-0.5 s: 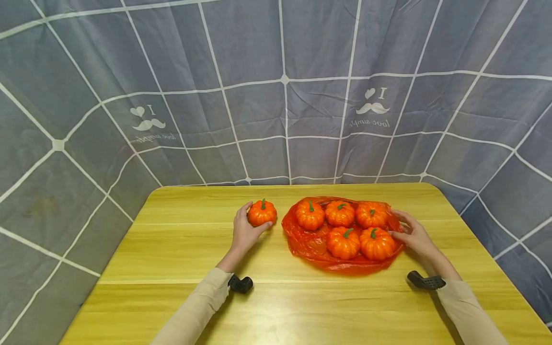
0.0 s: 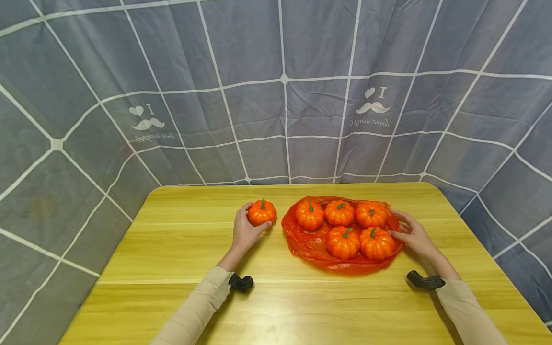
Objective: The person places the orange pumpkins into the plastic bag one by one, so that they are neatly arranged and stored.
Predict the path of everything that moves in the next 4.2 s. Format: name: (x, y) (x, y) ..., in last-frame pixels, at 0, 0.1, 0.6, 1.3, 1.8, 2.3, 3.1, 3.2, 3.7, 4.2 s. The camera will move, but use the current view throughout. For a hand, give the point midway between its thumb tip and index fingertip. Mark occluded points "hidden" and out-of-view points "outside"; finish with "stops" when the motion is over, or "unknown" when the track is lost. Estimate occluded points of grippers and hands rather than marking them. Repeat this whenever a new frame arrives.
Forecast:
small orange pumpkin: (262, 214) (262, 214) (263, 214) (267, 214) (286, 216) (307, 223) (312, 236) (312, 237) (309, 240) (300, 241)
left hand: (258, 213) (258, 213) (259, 214) (264, 214) (282, 215) (304, 224) (308, 237) (308, 238) (307, 240) (298, 241)

